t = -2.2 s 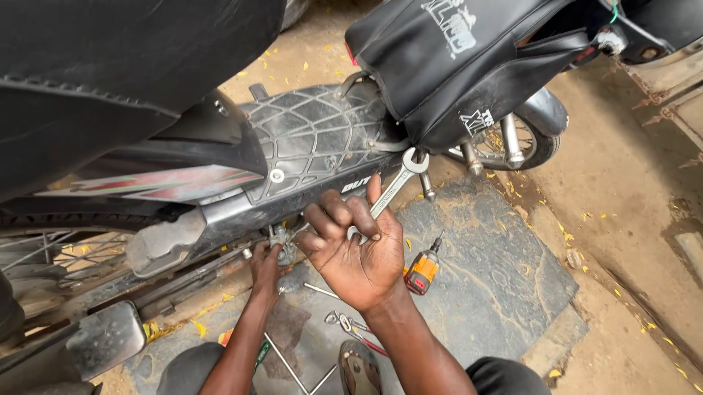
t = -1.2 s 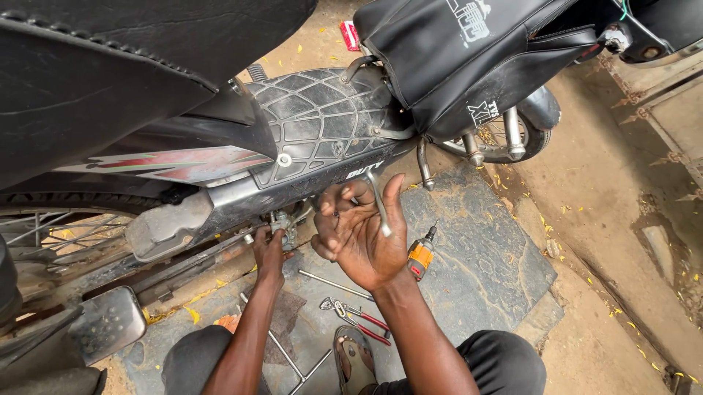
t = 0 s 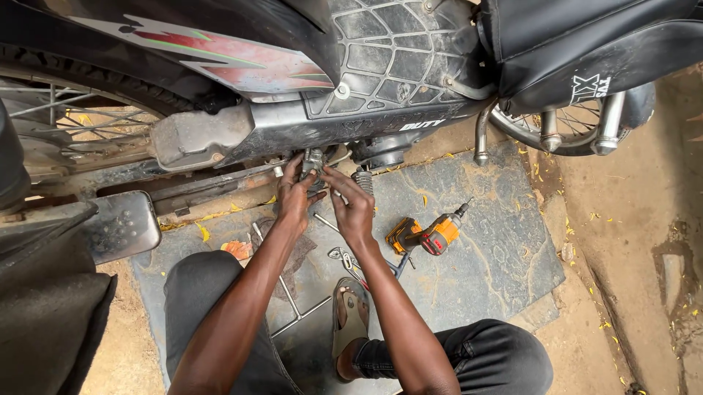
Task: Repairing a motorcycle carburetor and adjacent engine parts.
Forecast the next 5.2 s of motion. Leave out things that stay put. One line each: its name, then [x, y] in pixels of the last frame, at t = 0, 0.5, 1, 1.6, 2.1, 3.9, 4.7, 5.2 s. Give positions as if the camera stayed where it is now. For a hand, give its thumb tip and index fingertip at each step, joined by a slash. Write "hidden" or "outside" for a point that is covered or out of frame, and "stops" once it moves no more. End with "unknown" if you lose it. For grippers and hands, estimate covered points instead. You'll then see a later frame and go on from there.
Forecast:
silver open-end wrench: hidden hidden hidden [336, 182] [369, 177] hidden [563, 194] [566, 50]
metal carburetor: [313, 166] [311, 166] [312, 164] [310, 167] [307, 146] hidden [340, 171] [338, 148]
left hand: [312, 176]/[304, 155] [310, 181]/[302, 157] [310, 186]/[301, 157] [307, 182]/[300, 158] [311, 152]/[300, 131] [174, 115]/[111, 111] [344, 178]/[328, 163] [344, 152]/[331, 139]
right hand: [334, 188]/[323, 177] [325, 195]/[310, 179] [324, 193]/[309, 176] [370, 176]/[361, 164] [398, 155]/[384, 149] unknown

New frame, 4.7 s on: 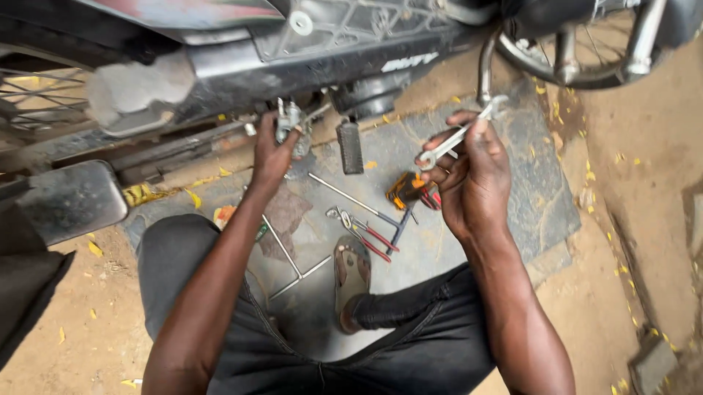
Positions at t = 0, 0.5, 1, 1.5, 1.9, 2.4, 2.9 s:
silver open-end wrench: [461, 133] outside outside [387, 24] stops
metal carburetor: [291, 125] [294, 102] [291, 95] [290, 127] [298, 132] [293, 122] [329, 123]
left hand: [295, 132]/[280, 117] [300, 106]/[287, 92] [296, 110]/[281, 82] [292, 141]/[274, 110] [305, 137]/[292, 121] [302, 134]/[280, 111] [316, 119]/[274, 95]
right hand: [468, 127]/[449, 120] [449, 11]/outside outside outside [528, 1]/outside [389, 60]/[388, 38] [410, 59]/[419, 48]

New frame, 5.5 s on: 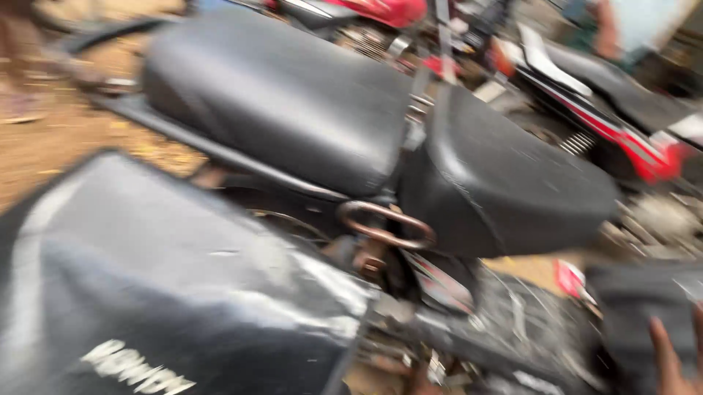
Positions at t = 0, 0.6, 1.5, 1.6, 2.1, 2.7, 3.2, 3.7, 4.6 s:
metal carburetor: [436, 371] [406, 362] [409, 364] [408, 369] [399, 384] [403, 354] [412, 349] [404, 351] [398, 353]
groove-joint pliers with thin red handles: hidden outside outside outside outside outside outside outside [448, 358]
left hand: [416, 369]/[401, 346] [419, 364]/[409, 353] [416, 374]/[406, 353] [420, 377]/[398, 352] [409, 386]/[388, 368] [413, 367]/[391, 343] [420, 355]/[400, 335] [413, 359]/[392, 334] [406, 352]/[394, 340]
right hand: [676, 344]/[661, 309] outside outside outside/[694, 377] outside outside outside outside [467, 379]/[456, 350]

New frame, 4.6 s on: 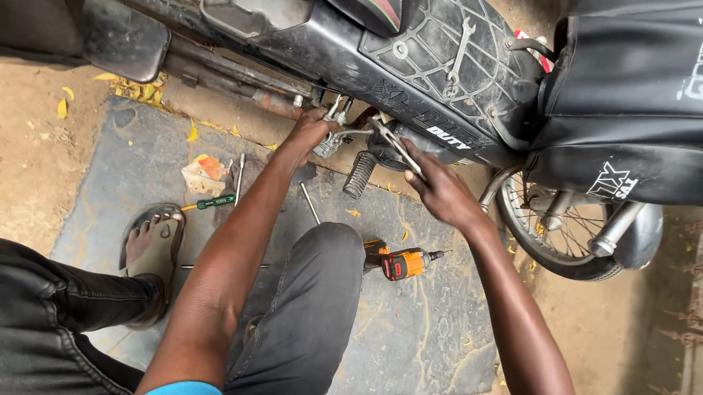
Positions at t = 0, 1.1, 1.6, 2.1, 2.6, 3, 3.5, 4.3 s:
groove-joint pliers with thin red handles: [398, 148] [372, 148] [400, 193] [346, 185] [337, 174] stops
left hand: [341, 131]/[330, 114] [339, 130]/[333, 107] [348, 133]/[329, 112] [337, 135]/[325, 112] [331, 141]/[329, 119] [326, 141]/[328, 120] [332, 130]/[335, 129] [333, 135]/[338, 129]
right hand: [406, 177]/[408, 143] [381, 171]/[375, 129] [404, 182]/[393, 172] [371, 174]/[346, 167] [367, 168]/[336, 154] [365, 167]/[333, 158] stops

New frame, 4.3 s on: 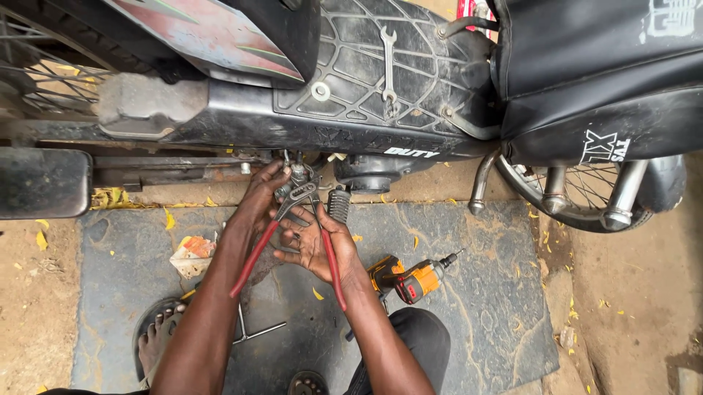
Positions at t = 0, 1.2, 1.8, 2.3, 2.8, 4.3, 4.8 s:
metal carburetor: [294, 179] [290, 177] [278, 180] [276, 173] [264, 160] [291, 173] [288, 171]
groove-joint pliers with thin red handles: [297, 219] hidden [281, 294] stops
combination pliers with thick pink-red handles: hidden hidden hidden hidden hidden [589, 153] [396, 228]
left hand: [289, 174]/[293, 165] [297, 173]/[291, 159] [288, 180]/[278, 164] [282, 176]/[272, 160] [279, 161]/[274, 155] [297, 176]/[284, 155] [300, 166]/[275, 155]

